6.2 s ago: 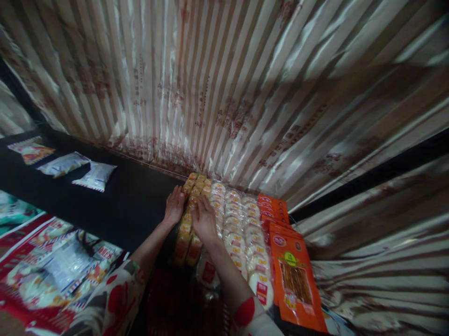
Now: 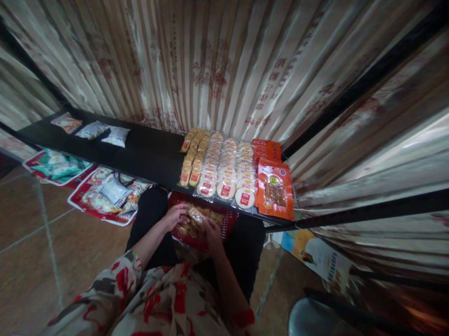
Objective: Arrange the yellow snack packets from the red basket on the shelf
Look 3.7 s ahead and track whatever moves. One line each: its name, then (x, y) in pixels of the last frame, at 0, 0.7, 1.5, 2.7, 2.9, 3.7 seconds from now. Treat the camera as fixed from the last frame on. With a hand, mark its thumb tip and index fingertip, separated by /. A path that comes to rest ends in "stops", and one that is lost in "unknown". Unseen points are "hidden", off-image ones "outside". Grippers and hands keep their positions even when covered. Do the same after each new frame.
yellow snack packet with red label: (196, 216) (196, 213) (200, 214) (199, 202) (196, 200) (186, 189)
left hand: (187, 213)/(191, 209) (189, 210)/(189, 206) (192, 211)/(192, 211) (194, 206)/(196, 205) (192, 202)/(194, 200) (182, 193)/(183, 192)
right hand: (203, 218)/(200, 221) (205, 215)/(205, 210) (212, 211)/(210, 206) (205, 197)/(209, 190) (201, 200)/(205, 193) (187, 195)/(190, 191)

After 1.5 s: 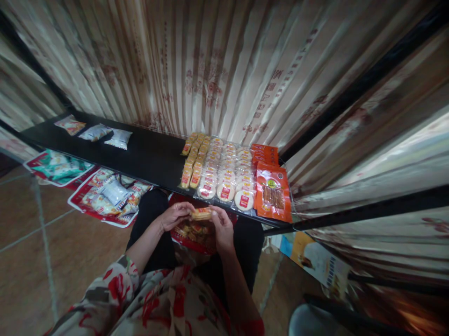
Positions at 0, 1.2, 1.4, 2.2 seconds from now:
yellow snack packet with red label: (201, 215) (199, 204) (197, 201) (187, 191)
left hand: (192, 212)/(193, 212) (195, 207)/(197, 206) (193, 203)/(195, 202) (183, 194)/(184, 194)
right hand: (212, 212)/(210, 208) (205, 199)/(209, 192) (202, 201)/(205, 194) (188, 197)/(191, 192)

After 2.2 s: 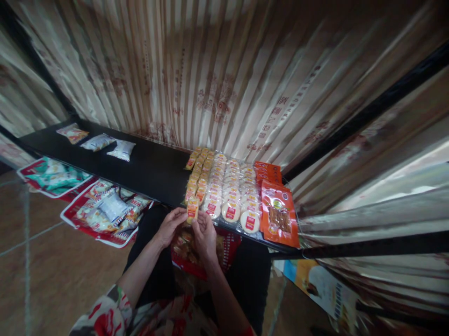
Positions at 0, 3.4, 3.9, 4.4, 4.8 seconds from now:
yellow snack packet with red label: (192, 211) hidden (189, 166) stops

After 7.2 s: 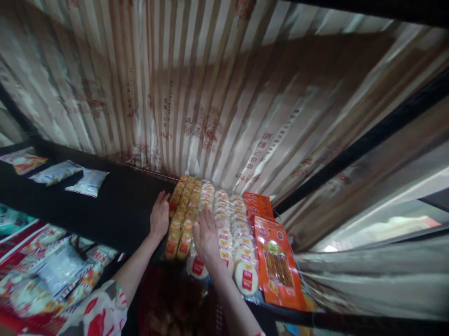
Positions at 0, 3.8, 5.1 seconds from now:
left hand: (165, 204)/(170, 195) (178, 316)/(183, 307) (180, 323)/(180, 314)
right hand: (197, 224)/(199, 212) (189, 312)/(186, 305) (190, 315)/(183, 309)

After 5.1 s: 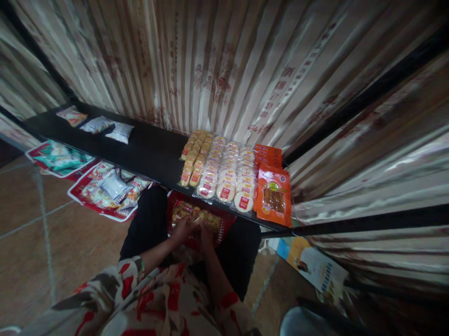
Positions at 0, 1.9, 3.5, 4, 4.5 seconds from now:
yellow snack packet with red label: hidden hidden (197, 224) (197, 221) (187, 212)
left hand: (195, 224)/(194, 221) (190, 214)/(190, 218) (190, 227)/(195, 220) (195, 229)/(195, 231) unknown
right hand: (201, 221)/(197, 220) (195, 227)/(194, 224) (204, 224)/(205, 217) (200, 223)/(201, 218) (191, 212)/(194, 205)

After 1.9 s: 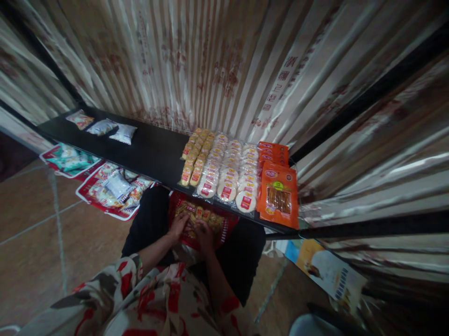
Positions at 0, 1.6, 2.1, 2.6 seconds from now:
yellow snack packet with red label: hidden (197, 223) (198, 220) (187, 210)
left hand: (191, 213)/(191, 216) (191, 226)/(196, 218) (195, 227)/(195, 230) unknown
right hand: (195, 225)/(195, 223) (205, 223)/(206, 216) (201, 222)/(201, 217) (190, 210)/(194, 204)

